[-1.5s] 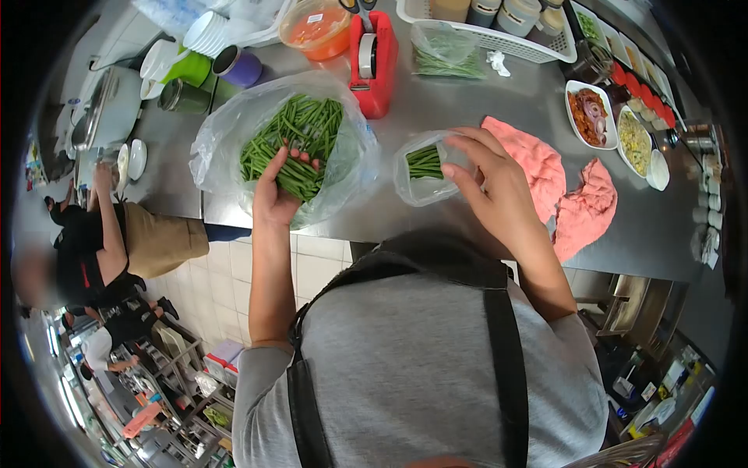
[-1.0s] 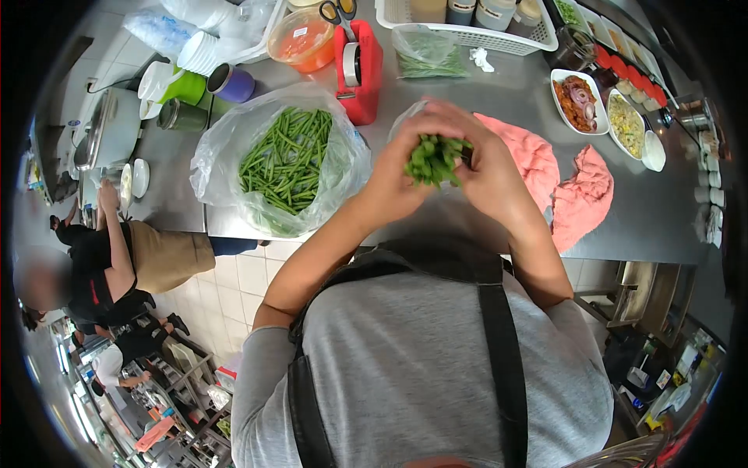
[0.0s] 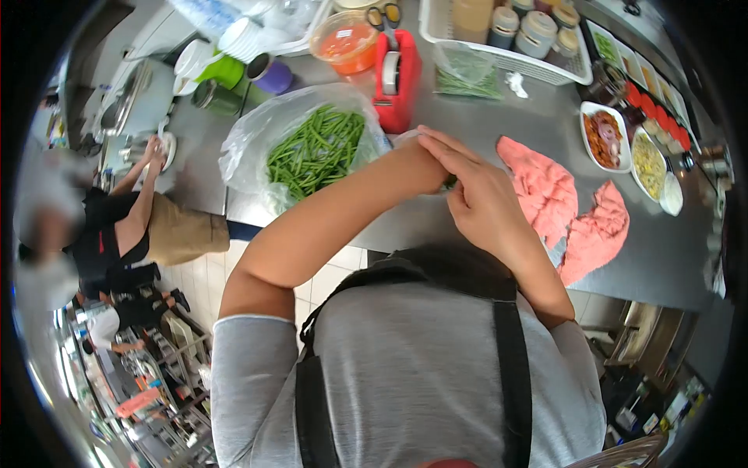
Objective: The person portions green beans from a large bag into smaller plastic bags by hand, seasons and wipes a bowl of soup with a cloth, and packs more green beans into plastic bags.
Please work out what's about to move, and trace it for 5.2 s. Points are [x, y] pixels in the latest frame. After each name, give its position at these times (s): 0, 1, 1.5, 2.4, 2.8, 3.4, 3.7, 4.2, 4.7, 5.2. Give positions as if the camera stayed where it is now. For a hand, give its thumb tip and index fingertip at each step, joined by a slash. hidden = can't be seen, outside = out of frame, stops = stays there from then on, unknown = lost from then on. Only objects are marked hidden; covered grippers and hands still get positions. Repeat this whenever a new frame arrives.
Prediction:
large plastic bag of green beans: [306, 150] [306, 150] [306, 150] [306, 150] [307, 159] [311, 142] [301, 142] [289, 129] [296, 129] [296, 129]
small clear bag of green beans: [442, 183] [457, 168] [451, 193] [463, 89] [468, 80] stops
left hand: [434, 176]/[446, 163] [468, 183]/[461, 181] [429, 187]/[441, 182] [362, 201]/[362, 193] [313, 203]/[311, 198] [250, 151]/[234, 131] [246, 164]/[208, 137] [224, 134]/[234, 109] outside outside
right hand: [467, 187]/[427, 135] [484, 181]/[452, 134] [515, 191]/[502, 145] [471, 78]/[467, 71] [494, 88]/[507, 66] [513, 191]/[516, 165] [411, 173]/[418, 144] [318, 132]/[316, 116] [523, 195]/[542, 182] [512, 212]/[531, 198]

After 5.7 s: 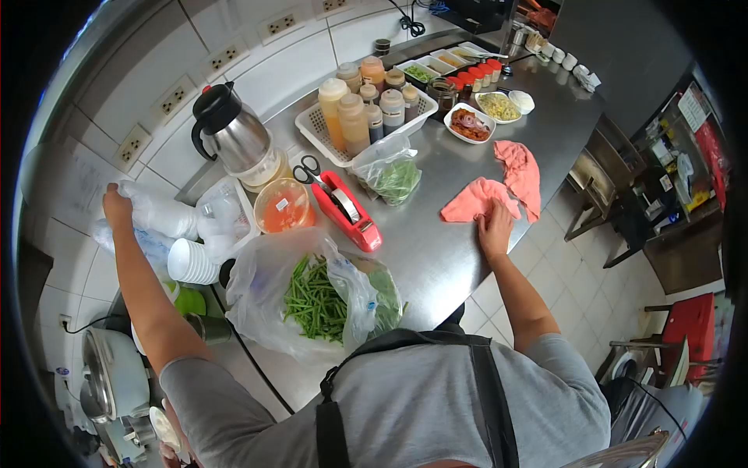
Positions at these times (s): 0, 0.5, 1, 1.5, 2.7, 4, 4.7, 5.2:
empty small clear plastic bag: [72, 181] [225, 164] [445, 210] [456, 214] [411, 254] stops
single green bean: [404, 308] [404, 308] [404, 308] [404, 308] [404, 308] [385, 304] hidden hidden
left hand: [119, 194]/[115, 180] [213, 126]/[211, 122] [355, 201]/[348, 191] [336, 298]/[323, 284] [330, 301]/[328, 279] [329, 317]/[313, 281] [335, 325]/[294, 302] [351, 311]/[312, 280]
right hand: [481, 213]/[491, 199] [473, 208]/[480, 203] [463, 223]/[456, 204] [470, 242]/[460, 246] [450, 283]/[429, 291] [405, 315]/[401, 318] [366, 292]/[364, 290] [377, 302]/[364, 299]

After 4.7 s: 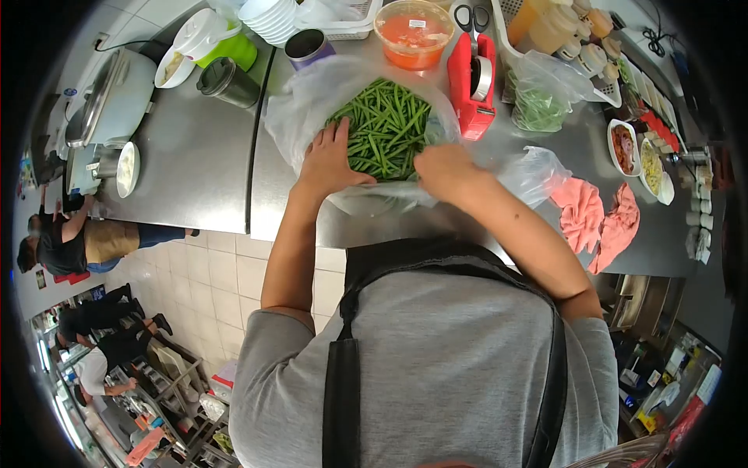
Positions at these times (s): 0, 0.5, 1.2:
left hand: [366, 170]/[348, 115] [393, 172]/[386, 109] [373, 164]/[364, 103]
right hand: [428, 168]/[427, 165] [428, 186]/[418, 172] [415, 192]/[415, 157]

